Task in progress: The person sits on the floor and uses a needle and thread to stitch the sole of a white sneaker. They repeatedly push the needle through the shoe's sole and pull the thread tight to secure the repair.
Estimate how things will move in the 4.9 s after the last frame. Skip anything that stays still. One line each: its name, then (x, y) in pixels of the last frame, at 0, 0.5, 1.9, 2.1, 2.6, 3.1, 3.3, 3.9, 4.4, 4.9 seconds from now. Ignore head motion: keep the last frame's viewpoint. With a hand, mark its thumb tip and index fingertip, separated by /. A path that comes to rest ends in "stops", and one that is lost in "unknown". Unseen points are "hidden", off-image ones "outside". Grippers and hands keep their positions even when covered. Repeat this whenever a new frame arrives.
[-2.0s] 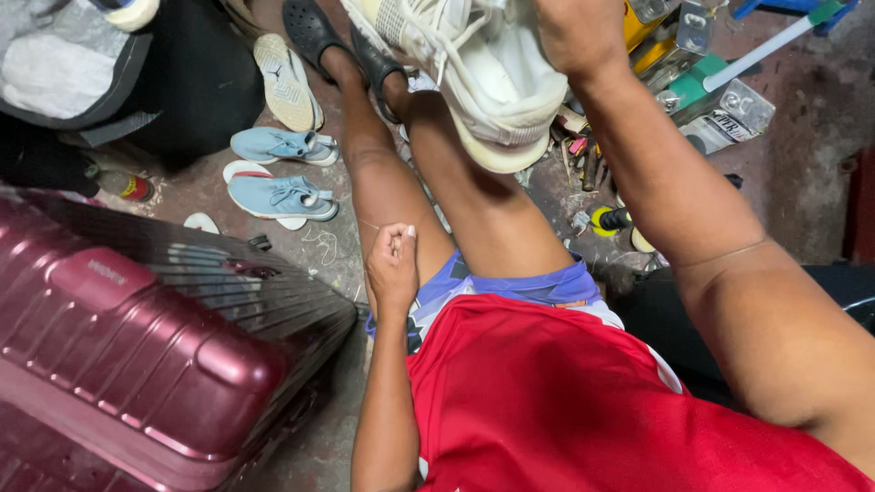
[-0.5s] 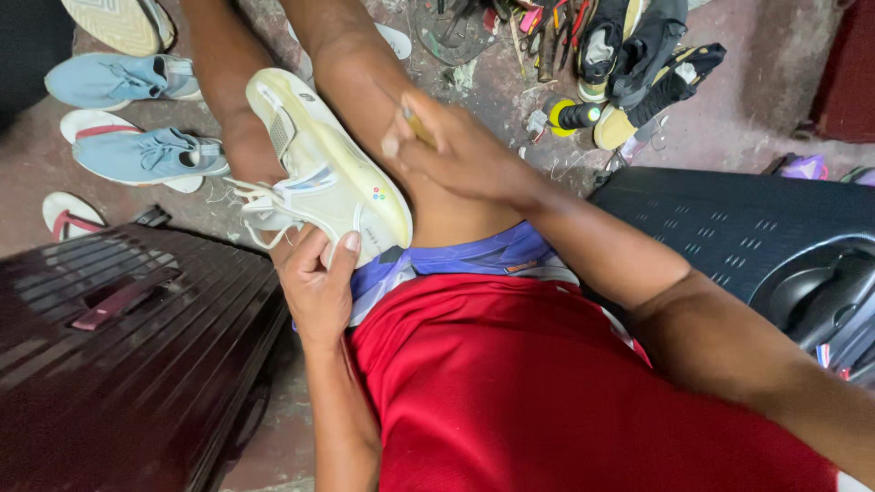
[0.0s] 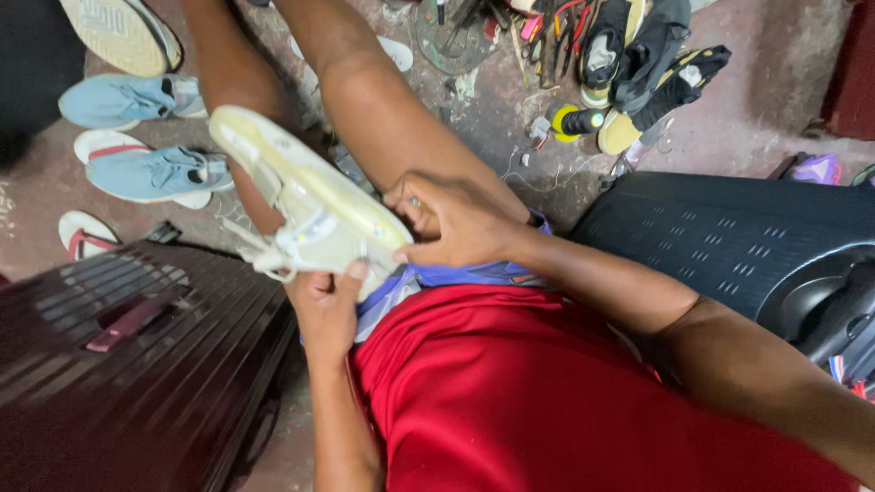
white sneaker: (317, 202) (305, 198) (321, 188) (316, 200) (292, 198) (290, 193) (288, 193) (294, 187) (311, 198) (314, 174)
stitching awl with wooden handle: (416, 205) (421, 199) hidden (491, 135) hidden hidden hidden (507, 134) (404, 155) (397, 129)
left hand: (367, 262)/(360, 253) (381, 252)/(373, 237) (365, 237)/(363, 233) (357, 246)/(354, 239) (337, 245)/(342, 234) (328, 245)/(334, 231) (324, 240)/(330, 229) (331, 237)/(341, 229) (347, 236)/(343, 224) (360, 221)/(360, 220)
right hand: (402, 259)/(392, 201) (404, 254)/(388, 195) (466, 153)/(456, 144) (491, 148)/(485, 136) (511, 219)/(505, 208) (504, 241)/(494, 237) (505, 241)/(496, 237) (502, 151)/(502, 149) (408, 156)/(396, 156) (403, 146)/(388, 151)

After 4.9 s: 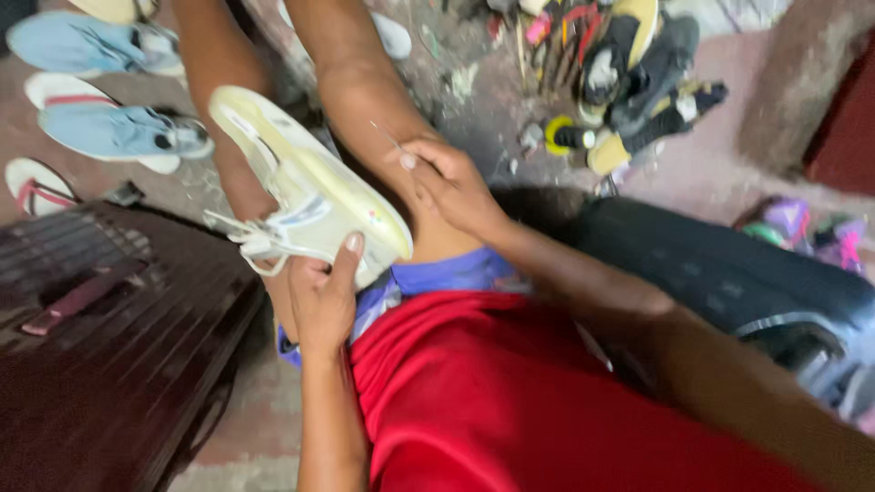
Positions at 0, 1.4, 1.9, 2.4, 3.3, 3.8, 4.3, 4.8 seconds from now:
white sneaker: (312, 189) (299, 179) (300, 211) (296, 191) (319, 192) (305, 193) (285, 186) (257, 172)
stitching awl with wooden handle: (402, 149) (416, 150) (447, 110) (425, 148) (407, 201) (409, 212) (391, 257) (390, 254)
left hand: (355, 243)/(354, 237) (334, 235)/(340, 230) (351, 265)/(351, 256) (358, 250)/(354, 245) (366, 250)/(364, 247) (334, 239)/(338, 227) (321, 241)/(327, 232) (321, 243)/(318, 226)
right hand: (407, 168)/(391, 169) (416, 165)/(400, 156) (442, 118)/(427, 116) (425, 163)/(411, 160) (410, 208)/(397, 192) (415, 219)/(399, 204) (412, 263)/(384, 247) (417, 260)/(385, 244)

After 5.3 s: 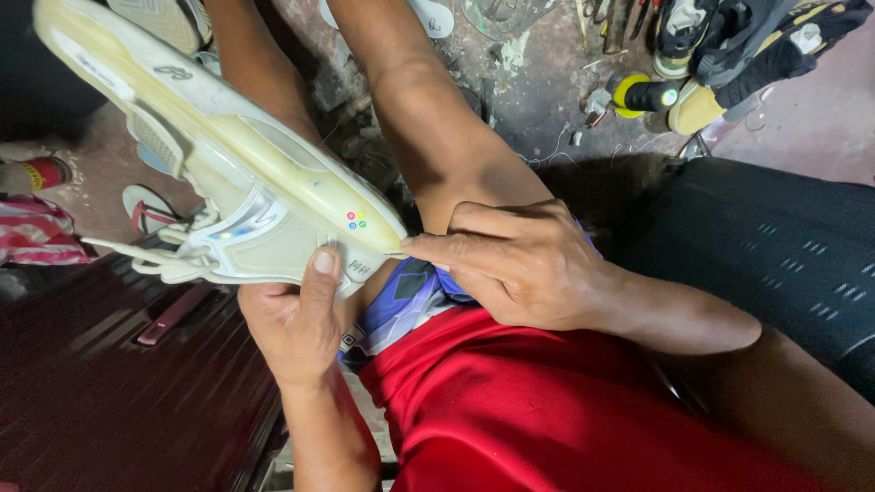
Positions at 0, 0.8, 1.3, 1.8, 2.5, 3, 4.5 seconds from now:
white sneaker: (239, 167) (290, 185) (289, 172) (329, 177) (334, 184) (335, 178) (330, 205)
stitching awl with wooden handle: (407, 254) (411, 246) (417, 236) hidden hidden hidden hidden
left hand: (326, 251)/(323, 226) (337, 237)/(341, 218) (362, 234)/(355, 219) (384, 232)/(382, 229) (384, 229)/(381, 228) (382, 224)/(377, 230) (246, 358)/(255, 352)
right hand: (451, 260)/(413, 242) (455, 252)/(413, 236) (452, 245)/(418, 229) (438, 246)/(426, 236) (435, 251)/(420, 229) (429, 251)/(416, 228) (413, 270)/(419, 249)

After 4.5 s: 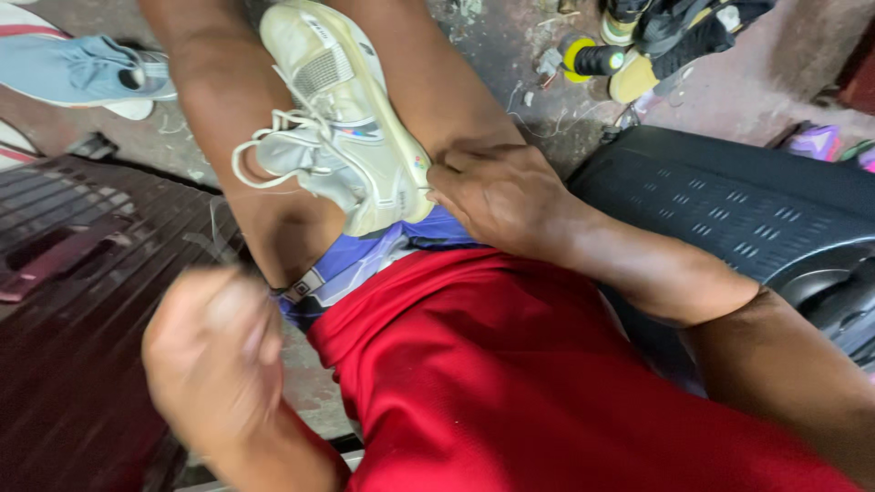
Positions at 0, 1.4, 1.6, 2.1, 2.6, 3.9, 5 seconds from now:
white sneaker: (349, 123) (349, 130) (346, 130) (349, 128) (350, 127) (348, 124) (397, 84)
white stitching thread: (215, 239) hidden (240, 196) hidden hidden (505, 138) (470, 159)
left hand: (246, 282)/(252, 279) (362, 194)/(363, 184) (361, 192)/(363, 180) (362, 197)/(365, 189) (369, 199)/(373, 183) (369, 197)/(371, 179) (432, 212)/(417, 166)
right hand: (432, 203)/(438, 183) (440, 199)/(446, 188) (436, 199)/(444, 186) (444, 203)/(443, 184) (430, 203)/(457, 176) (653, 141)/(665, 136) (547, 199)/(534, 211)

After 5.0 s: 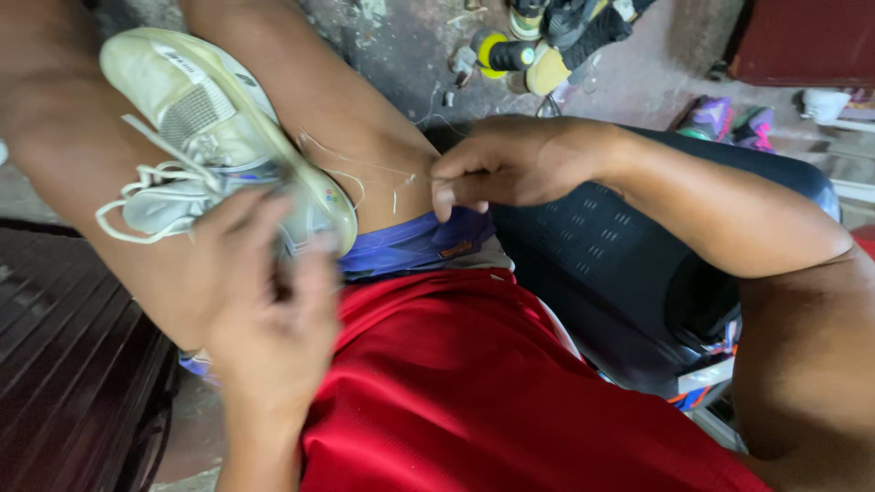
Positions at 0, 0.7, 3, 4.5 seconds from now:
white sneaker: (226, 137) (226, 137) (206, 142) (217, 154)
stitching awl with wooden handle: (440, 178) (409, 149) hidden (334, 207)
white stitching thread: (358, 178) (312, 173) hidden (332, 121)
left hand: (322, 245)/(291, 201) (342, 185)/(347, 161) (267, 218)/(254, 201) (281, 213)/(261, 201)
right hand: (451, 204)/(443, 216) (379, 217)/(347, 181) unknown

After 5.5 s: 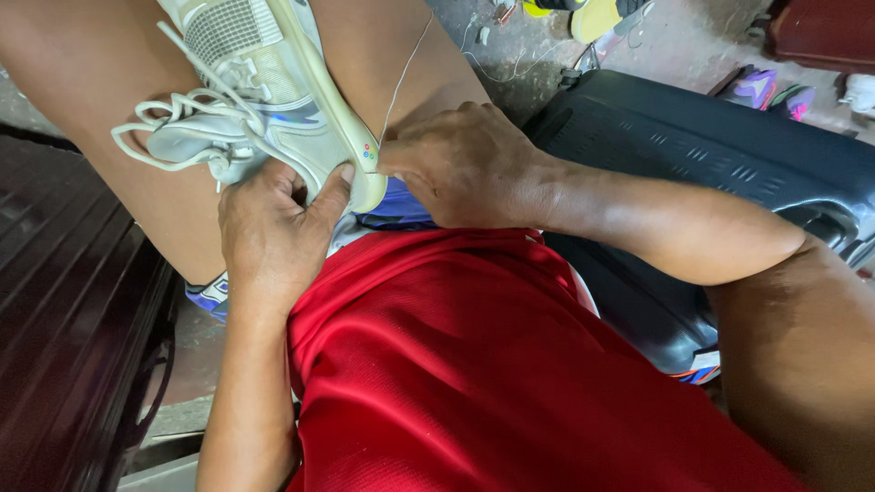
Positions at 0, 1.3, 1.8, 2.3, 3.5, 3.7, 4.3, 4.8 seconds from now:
white sneaker: (280, 96) (276, 96) (270, 90) (303, 100) (286, 87) (281, 89) (278, 92) (287, 97)
stitching awl with wooden handle: (383, 172) hidden hidden (425, 164) hidden hidden hidden hidden
left hand: (347, 174)/(318, 188) (343, 175)/(327, 162) (351, 175)/(313, 189) (273, 217)/(257, 229) (306, 191)/(300, 194) (306, 190)/(303, 176) (311, 188)/(312, 163) (326, 182)/(326, 157)
right hand: (401, 169)/(381, 169) (389, 191)/(384, 177) (374, 177)/(380, 165) (412, 174)/(409, 163) (421, 197)/(404, 176) (418, 195)/(402, 175) (406, 185)/(398, 158) (398, 184)/(416, 160)

